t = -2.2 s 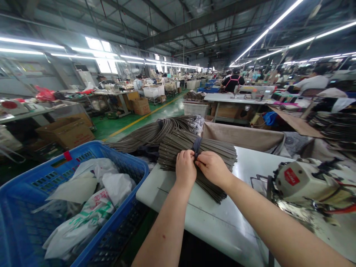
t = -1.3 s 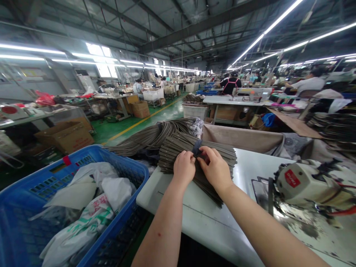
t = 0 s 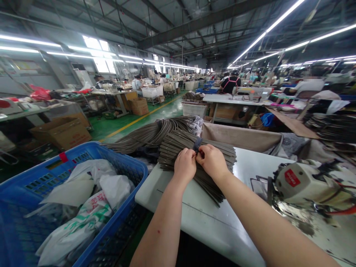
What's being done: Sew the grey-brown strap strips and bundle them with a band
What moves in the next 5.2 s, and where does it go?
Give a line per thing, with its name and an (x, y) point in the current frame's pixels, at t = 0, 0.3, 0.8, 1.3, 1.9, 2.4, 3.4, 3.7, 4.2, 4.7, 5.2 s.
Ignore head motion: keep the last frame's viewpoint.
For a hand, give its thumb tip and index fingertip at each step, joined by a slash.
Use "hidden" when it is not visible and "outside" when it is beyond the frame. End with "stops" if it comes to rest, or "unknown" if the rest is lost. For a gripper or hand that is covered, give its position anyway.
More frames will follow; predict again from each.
dark navy fabric band: (196, 146) (198, 146) (199, 144) (201, 143) (198, 145) (200, 143) (199, 144) (198, 146) (197, 149) (194, 145) (194, 155)
left hand: (193, 156)/(195, 158) (192, 152)/(196, 149) (197, 156)/(197, 155) (198, 154)/(197, 152) (192, 149)/(192, 152) (197, 153)/(197, 154) (192, 151)/(193, 154) (190, 150)/(194, 149) (187, 153)/(190, 148) (196, 157)/(195, 158) (189, 176)/(188, 175)
right hand: (200, 154)/(198, 153) (202, 153)/(200, 154) (199, 152)/(199, 152) (198, 152)/(199, 152) (198, 151)/(198, 151) (197, 150)/(198, 151) (198, 151)/(198, 153) (199, 151)/(198, 152) (207, 152)/(202, 151) (201, 148)/(196, 150) (209, 140)/(206, 138)

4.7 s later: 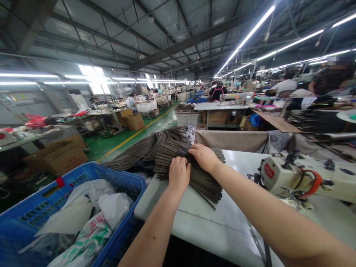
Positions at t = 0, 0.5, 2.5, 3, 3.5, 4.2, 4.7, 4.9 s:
bundle of grey-brown strap strips: (189, 166) (189, 167) (182, 162) (182, 162) (186, 162) (192, 165) (196, 162) (196, 161)
dark navy fabric band: (184, 153) (185, 161) (179, 160) (178, 160) (184, 160) (184, 160) (188, 159) (189, 158)
left hand: (188, 163)/(187, 164) (183, 182)/(182, 182) unknown
right hand: (191, 154)/(187, 156) (197, 146)/(194, 145) (223, 161)/(226, 160) (222, 178)/(225, 175) (226, 198)/(228, 194) (224, 205)/(220, 205) (206, 225)/(200, 220) (202, 235)/(194, 232)

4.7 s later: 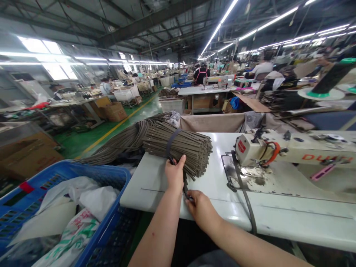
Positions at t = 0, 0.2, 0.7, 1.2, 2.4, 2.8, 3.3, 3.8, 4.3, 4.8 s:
bundle of grey-brown strap strips: (178, 146) (178, 145) (178, 144) (180, 145) (192, 136) (189, 135) (192, 138) (191, 143) (191, 148) (190, 155)
dark navy fabric band: (170, 145) (170, 143) (172, 142) (176, 141) (187, 139) (183, 134) (187, 134) (188, 142) (186, 152) (184, 159)
left hand: (183, 154)/(178, 161) (185, 153)/(179, 159) (178, 150)/(180, 156) (182, 147)/(181, 153) (185, 122)/(187, 124) (179, 117)/(181, 118) (182, 141)/(181, 147) (182, 156)/(181, 164) (180, 174)/(180, 182) (170, 188)/(173, 198)
right hand: (189, 201)/(184, 197) (185, 209)/(178, 208) (179, 218)/(172, 213) (170, 222)/(170, 223) (233, 198)/(235, 204) (223, 179)/(221, 182) (200, 180)/(206, 185) (202, 190)/(203, 193) (199, 207)/(199, 209) (192, 231)/(198, 232)

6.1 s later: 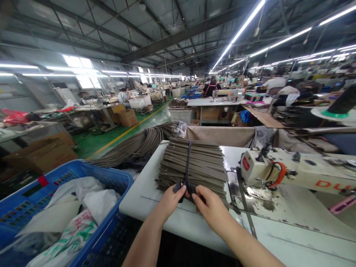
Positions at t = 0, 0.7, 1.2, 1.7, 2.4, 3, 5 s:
bundle of grey-brown strap strips: (192, 169) (191, 175) (190, 178) (189, 180) (189, 171) (187, 172) (190, 170)
dark navy fabric band: (187, 172) (185, 178) (183, 180) (180, 181) (181, 176) (178, 175) (197, 167)
left hand: (185, 184)/(185, 192) (181, 202)/(179, 201) unknown
right hand: (194, 194)/(199, 201) (192, 214)/(190, 215) unknown

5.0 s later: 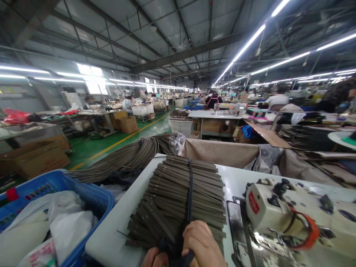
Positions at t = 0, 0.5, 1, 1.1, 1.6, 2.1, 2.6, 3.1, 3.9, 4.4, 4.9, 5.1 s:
bundle of grey-brown strap strips: (181, 203) (181, 205) (181, 206) (184, 199) (183, 200) (182, 203) (181, 202) (179, 205) (172, 225) (176, 212) (175, 218) (178, 209)
dark navy fabric band: (190, 200) (188, 202) (187, 205) (188, 197) (189, 200) (187, 202) (190, 199) (186, 203) (180, 216) (183, 210) (179, 215) (184, 206)

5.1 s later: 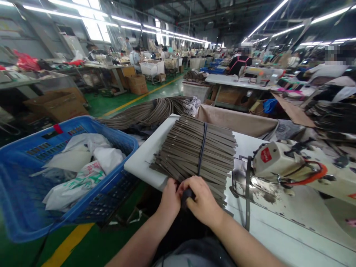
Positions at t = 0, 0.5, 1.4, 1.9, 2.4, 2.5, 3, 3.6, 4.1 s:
bundle of grey-brown strap strips: (196, 154) (198, 153) (196, 155) (193, 158) (195, 154) (195, 155) (195, 154) (194, 155) (193, 161)
dark navy fabric band: (201, 153) (203, 154) (202, 154) (199, 159) (199, 153) (199, 154) (201, 153) (201, 154) (210, 151)
left hand: (184, 183)/(180, 185) (175, 185)/(173, 188) (178, 183)/(177, 191) (171, 188)/(171, 196) (173, 178)/(174, 184) (173, 181)/(174, 186) (178, 189)/(177, 195) (186, 184)/(183, 190) (184, 183)/(183, 194)
right hand: (185, 191)/(184, 193) (188, 188)/(181, 181) (185, 190)/(178, 181) (176, 196)/(173, 187) (179, 186)/(177, 182) (180, 187)/(178, 184) (182, 189)/(178, 181) (189, 192)/(181, 191) (227, 167)/(223, 162)

